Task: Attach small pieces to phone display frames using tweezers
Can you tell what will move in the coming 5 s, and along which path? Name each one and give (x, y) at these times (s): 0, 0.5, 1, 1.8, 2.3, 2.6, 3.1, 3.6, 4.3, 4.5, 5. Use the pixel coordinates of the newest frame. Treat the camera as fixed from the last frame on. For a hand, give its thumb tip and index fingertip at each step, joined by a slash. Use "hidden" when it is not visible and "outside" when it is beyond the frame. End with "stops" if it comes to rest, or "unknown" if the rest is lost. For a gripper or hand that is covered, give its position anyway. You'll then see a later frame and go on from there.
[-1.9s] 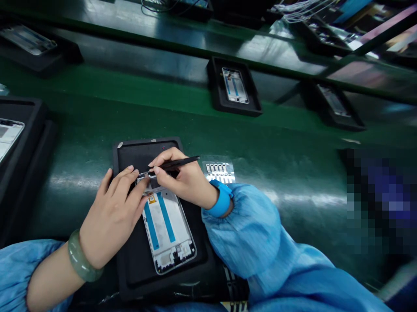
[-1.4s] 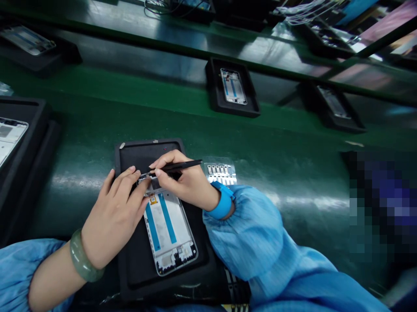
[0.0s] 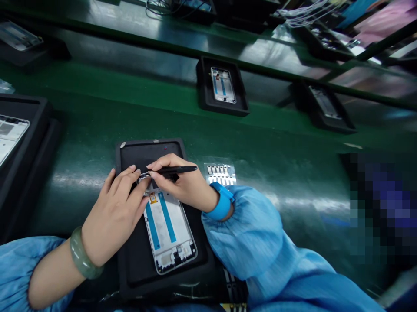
black tweezers: (173, 170) (166, 165) (168, 166) (170, 165) (171, 161) (170, 164) (171, 160) (167, 161) (201, 149) (174, 141) (195, 92)
black tray with phone display frame: (164, 221) (164, 221) (164, 221) (164, 221) (164, 221) (164, 221) (164, 221) (164, 221) (164, 221) (164, 219) (132, 128)
left hand: (145, 197)/(150, 179) (149, 200)/(150, 179) (148, 200)/(150, 179) (148, 199)/(150, 179) (148, 199)/(151, 179) (147, 199)/(151, 179) (147, 200)/(151, 179) (146, 200)/(150, 180) (145, 199)/(151, 180) (144, 197)/(153, 183) (79, 161)/(70, 130)
right hand: (154, 175)/(153, 171) (150, 171)/(149, 169) (151, 170)/(150, 170) (155, 168)/(153, 167) (156, 166)/(156, 165) (155, 167)/(154, 167) (153, 166)/(153, 164) (151, 168)/(151, 167) (187, 146)/(178, 147) (174, 144)/(168, 136) (186, 97)/(191, 101)

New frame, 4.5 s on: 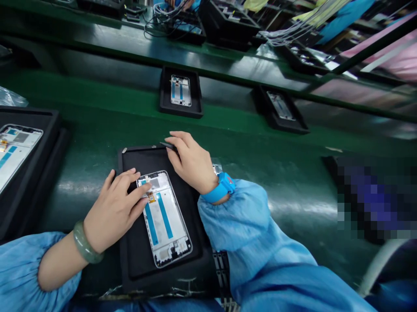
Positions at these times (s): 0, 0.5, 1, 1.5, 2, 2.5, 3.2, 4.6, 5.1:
black tweezers: (171, 146) (189, 104) hidden hidden hidden (275, 173) (259, 168) (265, 166) (196, 173)
black tray with phone display frame: (163, 218) (132, 135) (121, 75) stops
black tray with phone display frame: (181, 91) (181, 91) (172, 86) (211, 98) (174, 187) (175, 222) stops
small silver adhesive piece: hidden hidden hidden hidden hidden hidden hidden (231, 161) (166, 179)
left hand: (144, 198)/(152, 186) (88, 163)/(81, 137) (110, 171)/(111, 159) (116, 176)/(118, 166) (118, 178)/(119, 162) (205, 210)/(211, 191) (225, 222)/(230, 207) (180, 183)/(183, 163) (154, 196)/(156, 184)
right hand: (170, 149)/(165, 142) (181, 108)/(186, 112) (174, 115)/(175, 107) (222, 122)/(222, 118) (181, 248)/(179, 238) (265, 166)/(261, 168) (249, 161)/(253, 166) (266, 160)/(260, 163) (180, 172)/(189, 170)

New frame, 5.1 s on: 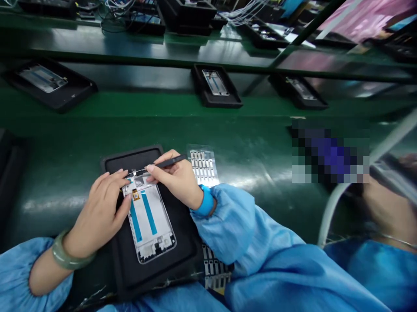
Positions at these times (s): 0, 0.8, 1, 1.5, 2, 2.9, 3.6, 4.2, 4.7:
black tweezers: (163, 165) (159, 171) (159, 171) (158, 172) (155, 144) (157, 156) (154, 160) (150, 164) (150, 164)
right hand: (146, 167)/(157, 163) (143, 173)/(150, 172) (143, 174)/(150, 173) (142, 176)/(149, 174) (140, 146)/(147, 145) (141, 163)/(144, 160) (140, 166)/(142, 162) (139, 168)/(137, 165) (138, 167)/(137, 165)

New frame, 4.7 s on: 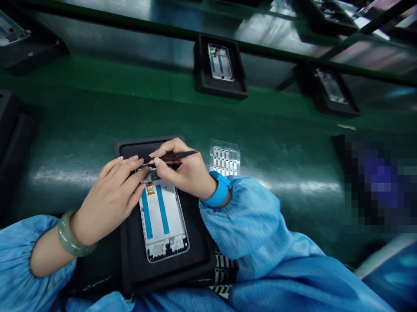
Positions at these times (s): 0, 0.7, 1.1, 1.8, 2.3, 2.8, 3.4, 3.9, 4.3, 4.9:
black tweezers: (171, 158) (170, 157) (168, 165) (173, 160) (181, 150) (172, 158) (170, 159) (160, 165) (178, 152) (171, 156)
right hand: (156, 160)/(156, 157) (155, 160)/(154, 158) (153, 165)/(152, 165) (158, 162)/(157, 159) (161, 155)/(164, 151) (159, 161)/(156, 157) (158, 161)/(155, 159) (154, 163)/(149, 165) (161, 154)/(164, 153) (159, 157)/(159, 156)

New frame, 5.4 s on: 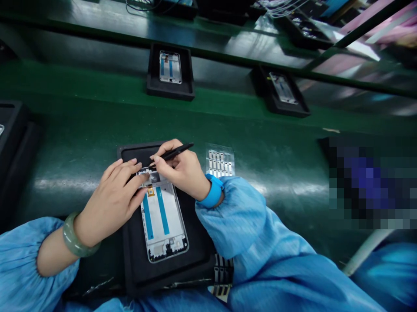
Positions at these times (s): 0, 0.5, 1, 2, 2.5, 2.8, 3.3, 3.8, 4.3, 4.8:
black tweezers: (169, 154) (166, 160) (166, 163) (181, 145) (245, 120) (272, 107) (265, 142) (254, 156) stops
black tray with phone display frame: (164, 214) (164, 214) (164, 214) (164, 214) (178, 145) (218, 87) (242, 76) stops
black tray with phone display frame: (170, 69) (170, 69) (170, 69) (170, 69) (170, 69) (170, 69) (170, 69) (156, 61) (167, 134) (165, 205)
left hand: (145, 189)/(149, 176) (144, 189)/(148, 178) (144, 188)/(149, 176) (146, 188)/(144, 174) (129, 169)/(125, 146) (135, 164)/(133, 149) (133, 103)/(128, 87) (137, 88)/(127, 85) (150, 179)/(147, 180) (217, 250)/(221, 216)
right hand: (154, 159)/(156, 158) (154, 162)/(153, 163) (156, 164)/(154, 164) (176, 147)/(176, 140) (228, 126)/(230, 129) (256, 109)/(254, 113) (265, 130)/(247, 138) (238, 148)/(240, 152) stops

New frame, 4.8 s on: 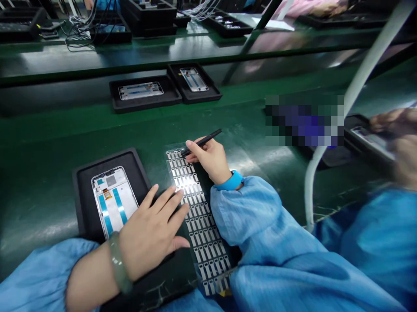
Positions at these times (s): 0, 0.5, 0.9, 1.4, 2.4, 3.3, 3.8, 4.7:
black tweezers: (201, 143) (203, 145) (200, 146) (190, 149) (132, 147) (120, 158) (120, 158) (128, 149)
small silver adhesive piece: hidden hidden (187, 155) (164, 164) (108, 172) (106, 181) (106, 181) hidden
left hand: (190, 243)/(188, 209) (188, 228)/(189, 206) (160, 179)/(161, 172) (140, 160)/(144, 161) (105, 194)/(105, 181) (109, 197)/(108, 188) (109, 197)/(108, 188) (114, 194)/(112, 182)
right hand: (186, 142)/(192, 144) (200, 134)/(202, 135) (194, 140)/(196, 142) (180, 145)/(180, 149) (112, 152)/(122, 153) (102, 169)/(110, 166) (102, 168)/(111, 166) (108, 157)/(115, 154)

